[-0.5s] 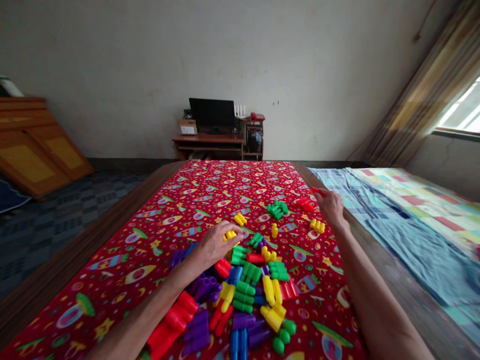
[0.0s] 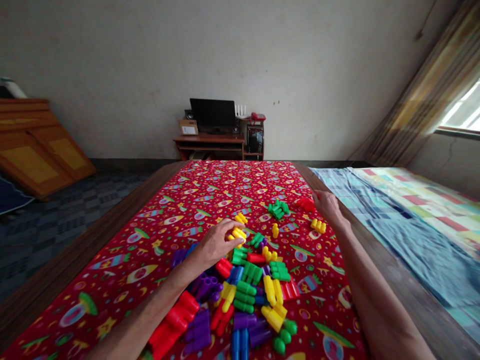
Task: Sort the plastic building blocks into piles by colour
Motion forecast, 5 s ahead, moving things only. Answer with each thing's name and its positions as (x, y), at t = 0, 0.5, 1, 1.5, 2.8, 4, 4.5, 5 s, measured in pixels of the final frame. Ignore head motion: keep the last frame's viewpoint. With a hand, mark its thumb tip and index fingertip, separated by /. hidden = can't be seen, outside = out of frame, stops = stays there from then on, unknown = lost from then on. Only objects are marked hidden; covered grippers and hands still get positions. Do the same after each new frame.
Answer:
yellow plastic block: (239, 234) (241, 228) (273, 230) (316, 218) hidden hidden hidden hidden
small yellow plastic block: (241, 218) (241, 218) (241, 218) (241, 218) (296, 211) hidden hidden hidden
yellow plastic block: (213, 254) (213, 254) (213, 254) (213, 254) (213, 254) (217, 243) (224, 234) (227, 232)
left hand: (242, 239)/(244, 229) (243, 231)/(240, 220) (238, 232)/(243, 233) (237, 234)/(243, 235) (221, 243)/(225, 232) (219, 250)/(225, 239) (240, 239)/(239, 226) (238, 236)/(238, 218)
right hand: (314, 195)/(310, 201) (243, 242)/(235, 222) (276, 232)/(268, 227) (314, 223)/(306, 216) (296, 215)/(291, 209) (259, 239)/(258, 247) (238, 249)/(230, 234) (317, 213)/(320, 211)

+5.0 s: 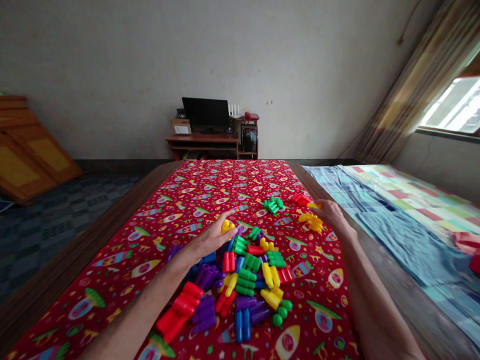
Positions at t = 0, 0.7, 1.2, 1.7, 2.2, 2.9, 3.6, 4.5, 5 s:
yellow plastic block: (227, 226) (246, 228) (303, 218) hidden hidden hidden hidden hidden hidden
small green plastic block: (254, 233) (254, 233) (254, 233) (254, 233) (251, 233) (247, 233) (267, 205) hidden hidden
green plastic block: (239, 245) (239, 245) (239, 245) (239, 245) hidden hidden (224, 243) (263, 202) hidden
purple plastic block: hidden hidden hidden hidden hidden hidden (231, 239) (221, 226) (222, 230)
left hand: (237, 230)/(236, 213) (251, 237)/(248, 217) (242, 229)/(248, 228) (241, 254)/(247, 241) (242, 244)/(250, 225) (230, 243)/(236, 234) (234, 245)/(235, 234) (224, 226)/(227, 222) (221, 235)/(226, 225)
right hand: (309, 207)/(312, 205) (252, 228)/(245, 222) (306, 220)/(302, 218) (277, 224)/(274, 225) (256, 243)/(243, 233) (252, 236)/(245, 234) (267, 199)/(267, 202) (262, 203)/(260, 199) (263, 210)/(261, 214)

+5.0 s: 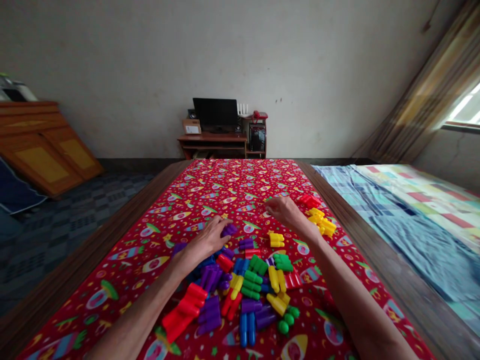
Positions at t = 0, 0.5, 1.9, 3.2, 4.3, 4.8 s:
green plastic block: (258, 265) (261, 268) (251, 232) hidden hidden hidden
red plastic block: (293, 279) (293, 279) (293, 279) (296, 278) (303, 200) hidden
red plastic block: (252, 253) (252, 253) (252, 253) (246, 251) (252, 241) (278, 206)
left hand: (228, 235)/(233, 224) (267, 276)/(271, 262) (253, 238)/(250, 220) (250, 252)/(253, 247) (254, 241)/(255, 234) (254, 235)/(254, 226)
right hand: (270, 210)/(269, 215) (285, 259)/(271, 244) (261, 254)/(254, 235) (297, 288)/(283, 272) (298, 191)/(296, 194) (281, 209)/(275, 210)

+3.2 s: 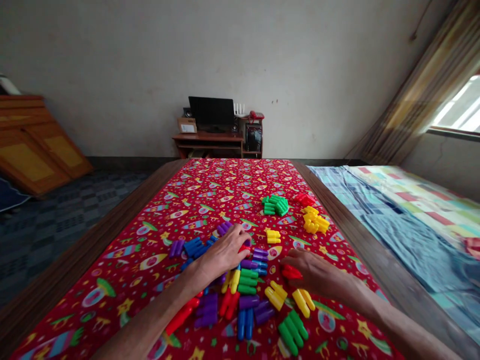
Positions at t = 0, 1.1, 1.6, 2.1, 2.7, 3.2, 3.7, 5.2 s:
red plastic block: (292, 272) (298, 198) hidden hidden hidden hidden hidden hidden
red plastic block: (244, 248) (250, 238) (275, 204) (300, 199) hidden hidden hidden hidden
left hand: (247, 249)/(250, 244) (251, 238)/(252, 231) (251, 232)/(252, 223) (246, 231)/(253, 225) (221, 255)/(229, 249) (238, 227)/(238, 218) (239, 230)/(242, 222) (251, 231)/(251, 219)
right hand: (292, 282)/(279, 267) (293, 190)/(292, 193) (277, 207)/(272, 208) (307, 192)/(305, 195) (244, 252)/(244, 253) (261, 212)/(260, 216) (307, 209)/(313, 210) (255, 236)/(248, 220)

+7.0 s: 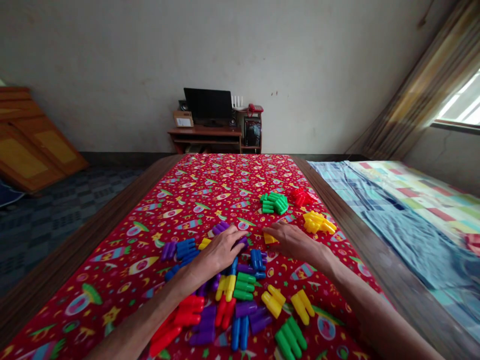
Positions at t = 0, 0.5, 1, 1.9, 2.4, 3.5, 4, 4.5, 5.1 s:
yellow three-prong block: (270, 237) (290, 215) hidden hidden hidden hidden hidden hidden hidden
purple plastic block: (285, 237) (291, 247) (291, 247) hidden hidden hidden hidden hidden hidden
purple plastic block: hidden hidden hidden hidden hidden (255, 266) (250, 263) (290, 236) (297, 238)
purple plastic block: hidden hidden hidden hidden hidden hidden hidden (250, 268) (246, 255)
left hand: (242, 242)/(249, 234) (268, 231)/(271, 228) (238, 240)/(241, 232) (195, 239)/(198, 231) (206, 249)/(207, 233) (231, 271)/(238, 258) (242, 271)/(248, 259) (246, 271)/(245, 265) (242, 255)/(242, 251)
right hand: (273, 246)/(265, 232) (290, 224)/(283, 212) (240, 257)/(231, 229) (281, 233)/(277, 227) (285, 248)/(278, 224) (255, 272)/(247, 251) (263, 259)/(250, 251) (292, 230)/(285, 225) (248, 270)/(243, 252)

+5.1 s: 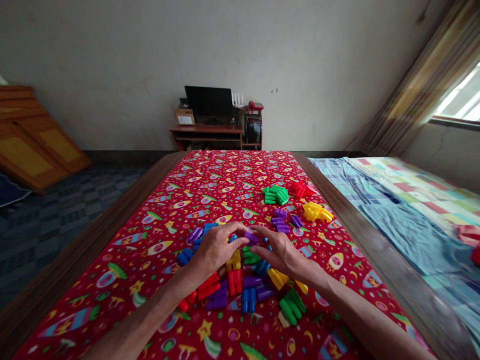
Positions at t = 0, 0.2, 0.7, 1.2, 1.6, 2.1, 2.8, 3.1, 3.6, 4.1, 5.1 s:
purple plastic block: (251, 238) (257, 235) (282, 216) hidden hidden hidden hidden hidden hidden hidden hidden
purple plastic block: (195, 235) (195, 235) (197, 229) (216, 218) (254, 242) (270, 224) (270, 223) (270, 223) (270, 223) hidden hidden
left hand: (248, 237)/(248, 234) (248, 235)/(251, 232) (198, 235)/(205, 221) (218, 227)/(220, 213) (248, 250)/(253, 234) (211, 232)/(216, 223) (252, 281)/(257, 252) (242, 259)/(244, 261) (240, 272)/(253, 257) (261, 217)/(269, 210) (281, 316)/(285, 262)
right hand: (253, 249)/(249, 235) (262, 235)/(258, 232) (291, 218)/(285, 214) (277, 226)/(271, 227) (260, 245)/(253, 239) (276, 219)/(272, 217) (265, 261)/(254, 254) (267, 286)/(256, 279) (257, 286)/(246, 269) (292, 226)/(285, 222) (287, 311)/(275, 267)

